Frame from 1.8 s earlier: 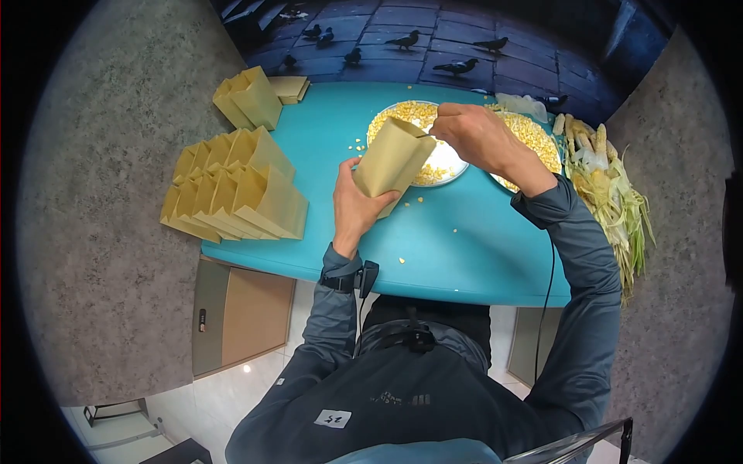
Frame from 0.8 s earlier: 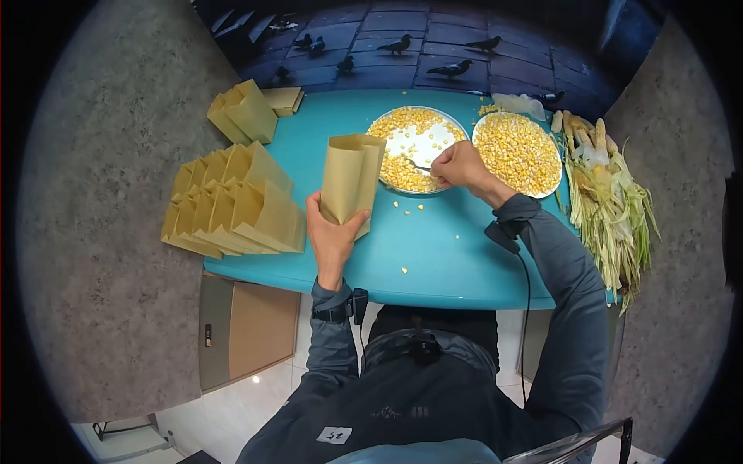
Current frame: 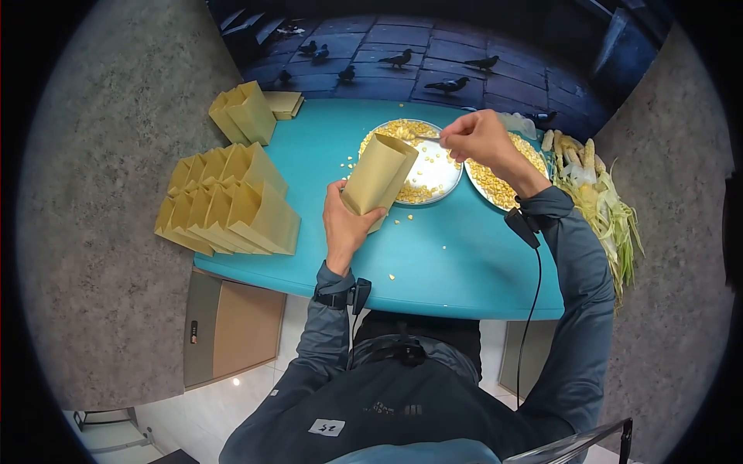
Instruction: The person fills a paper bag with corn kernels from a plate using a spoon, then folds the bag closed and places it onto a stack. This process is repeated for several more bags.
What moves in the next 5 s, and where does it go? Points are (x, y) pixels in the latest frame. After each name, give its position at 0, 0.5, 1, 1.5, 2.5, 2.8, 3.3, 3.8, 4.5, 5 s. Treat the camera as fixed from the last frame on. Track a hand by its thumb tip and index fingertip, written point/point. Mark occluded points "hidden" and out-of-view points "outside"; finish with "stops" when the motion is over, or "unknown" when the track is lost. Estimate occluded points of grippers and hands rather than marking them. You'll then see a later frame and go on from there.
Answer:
brown paper bag: (378, 179) (358, 187) (334, 194) (355, 189) (355, 189) (346, 195) (365, 186) (368, 187) (357, 203) (314, 178)
metal spoon: (427, 138) (440, 159) (406, 165) (419, 154) (445, 187) (412, 179) (425, 137) (425, 143) (430, 184) (430, 184)
left hand: (383, 210)/(347, 185) (369, 215)/(332, 196) (347, 220)/(312, 205) (363, 216)/(327, 198) (363, 216)/(328, 198) (354, 221)/(318, 202) (371, 215)/(334, 193) (374, 214)/(338, 193) (371, 237)/(344, 199) (349, 232)/(309, 192)
right hand: (444, 143)/(444, 144) (455, 158)/(451, 159) (426, 165)/(424, 164) (438, 158)/(437, 159) (457, 179)/(462, 181) (426, 179)/(429, 179) (444, 140)/(442, 139) (450, 151)/(448, 148) (398, 212)/(392, 163) (329, 160)/(333, 141)

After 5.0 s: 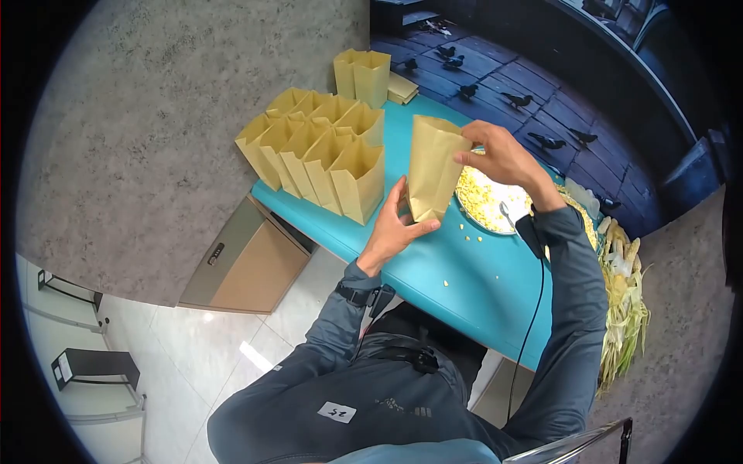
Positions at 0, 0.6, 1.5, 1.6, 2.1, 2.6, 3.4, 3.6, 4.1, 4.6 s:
brown paper bag: (435, 167) (395, 146) stops
metal spoon: (509, 217) (509, 217) (509, 217) (509, 217) (509, 217) (515, 218) (471, 169) (475, 175) (476, 162) (474, 176)
left hand: (439, 228)/(412, 177) (417, 229)/(396, 204) (387, 233)/(372, 222) (389, 235)/(373, 224) (445, 268)/(435, 255) (411, 311)/(401, 303) (388, 317)/(380, 313) (384, 313)/(377, 309) (385, 319)/(380, 318) (385, 318)/(381, 317)
right hand: (456, 159)/(462, 145) (413, 136)/(413, 119) (425, 155)/(426, 132) (447, 159)/(449, 137) (520, 237)/(528, 227) (527, 231)/(529, 232) (479, 178)/(489, 186) (484, 184)/(493, 193) (486, 171)/(491, 179) (483, 187)/(490, 196)

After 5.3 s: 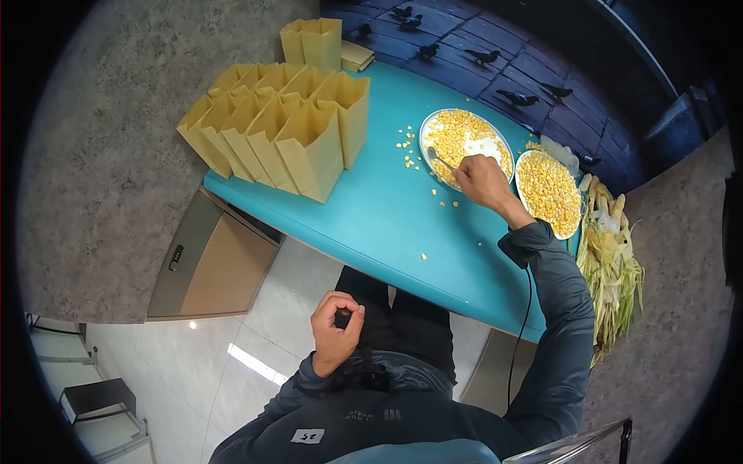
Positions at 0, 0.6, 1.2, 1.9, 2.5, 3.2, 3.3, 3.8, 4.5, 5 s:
brown paper bag: (322, 44) (322, 44) (322, 44) (322, 44) (322, 44) (322, 44) (322, 44) (322, 44) (322, 55) (340, 62)
metal spoon: (442, 161) (461, 172) (454, 158) (449, 146) (458, 140) (507, 187) (501, 183) (485, 181) hidden hidden
left hand: (360, 307)/(355, 307) (364, 310)/(359, 310) (364, 309)/(359, 309) (362, 311)/(357, 312) (348, 306)/(343, 305) (368, 308)/(364, 308) (369, 309)/(366, 309) (356, 303)/(352, 304) (338, 285)/(335, 283) (352, 275)/(348, 274)
right hand: (458, 171)/(466, 179) (478, 186)/(487, 192) (468, 171)/(476, 176) (459, 156)/(469, 161) (466, 151)/(474, 155) (530, 191)/(529, 191) (526, 188)/(523, 188) (494, 176)/(494, 157) (309, 39)/(299, 29) (326, 44)/(323, 40)

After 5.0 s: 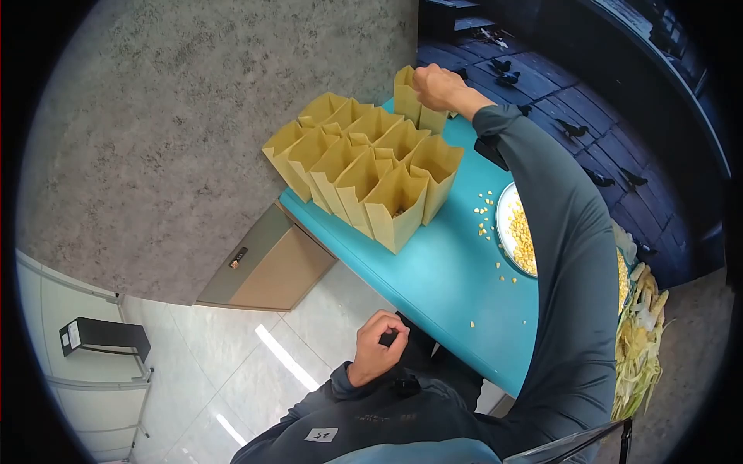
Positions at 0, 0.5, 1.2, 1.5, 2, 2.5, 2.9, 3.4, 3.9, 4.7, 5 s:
brown paper bag: (434, 111) (455, 117) (517, 285) (522, 283) (492, 235) (488, 231) (495, 231) (501, 225) (493, 223) (507, 223) (492, 223)
metal spoon: hidden hidden hidden hidden (548, 262) (558, 243) (553, 240) (569, 226) (548, 231) (575, 222) (560, 211)
left hand: (405, 329)/(402, 328) (391, 337)/(387, 337) (506, 330)/(508, 245) (509, 326)/(516, 257) (481, 280)/(482, 217) (474, 270)/(478, 213) (475, 263)/(482, 211) (492, 262)/(489, 210) (477, 258)/(478, 207) (496, 265)/(492, 211) (485, 265)/(481, 208)
right hand: (423, 92)/(421, 86) (461, 106)/(445, 82) (543, 304)/(547, 284) (553, 306)/(560, 277) (557, 276)/(562, 283) (572, 240)/(574, 242) (569, 238)/(570, 241) (584, 226)/(586, 223) (562, 233)/(563, 234) (586, 228)/(588, 224) (574, 211)/(575, 211)

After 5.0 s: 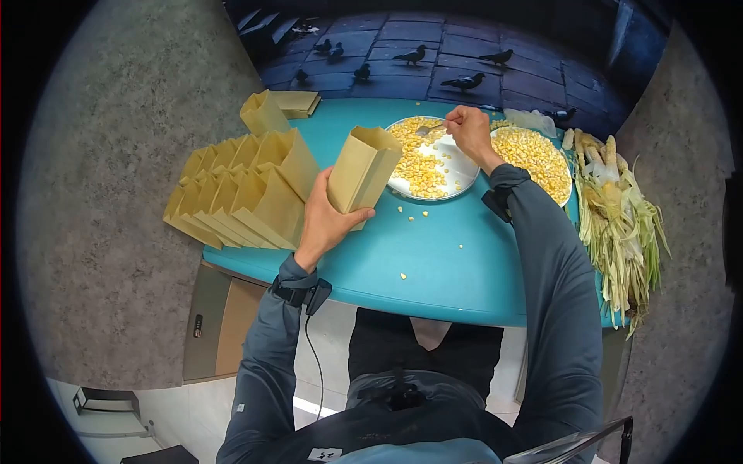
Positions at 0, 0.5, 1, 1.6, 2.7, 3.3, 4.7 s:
brown paper bag: (363, 174) (370, 172) (386, 168) (365, 175) (373, 172) (381, 160) (383, 165)
metal spoon: (434, 128) (430, 149) (421, 123) (433, 159) (440, 135) (465, 165) (456, 139)
left hand: (372, 212)/(338, 166) (375, 209)/(344, 165) (389, 204)/(361, 163) (372, 211)/(340, 171) (374, 207)/(345, 166) (386, 197)/(355, 161) (389, 205)/(356, 163)
right hand: (447, 119)/(450, 118) (446, 143)/(449, 142) (444, 121)/(446, 115) (447, 155)/(450, 156) (457, 134)/(458, 134) (481, 150)/(482, 150) (474, 135)/(475, 130)

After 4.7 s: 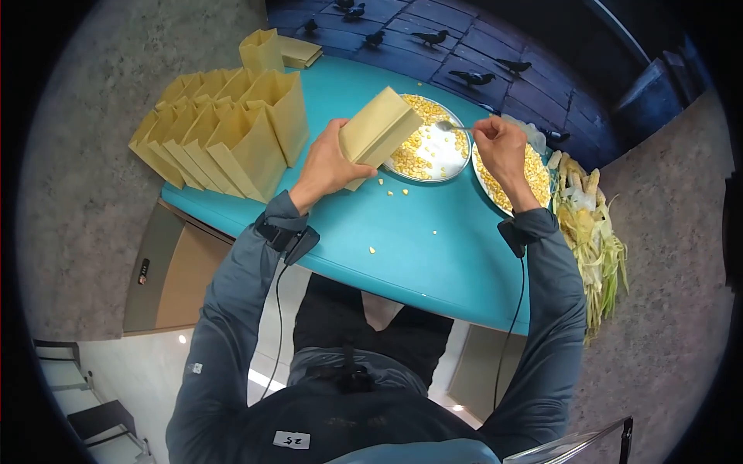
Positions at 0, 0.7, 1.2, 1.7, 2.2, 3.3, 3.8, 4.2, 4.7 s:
brown paper bag: (378, 132) (377, 134) (377, 136) (347, 137) (357, 139) (355, 126) (340, 128) (333, 131) (337, 139)
metal spoon: (456, 128) (439, 126) (445, 104) (433, 125) (428, 134) (429, 169) (426, 164) (417, 159) (421, 141)
right hand: (476, 128)/(478, 124) (454, 131)/(456, 131) (471, 117)/(470, 112) (446, 131)/(448, 130) (444, 136)/(447, 136) (455, 176)/(455, 174) (446, 175)/(448, 173) (437, 165)/(441, 165) (443, 147)/(443, 145)

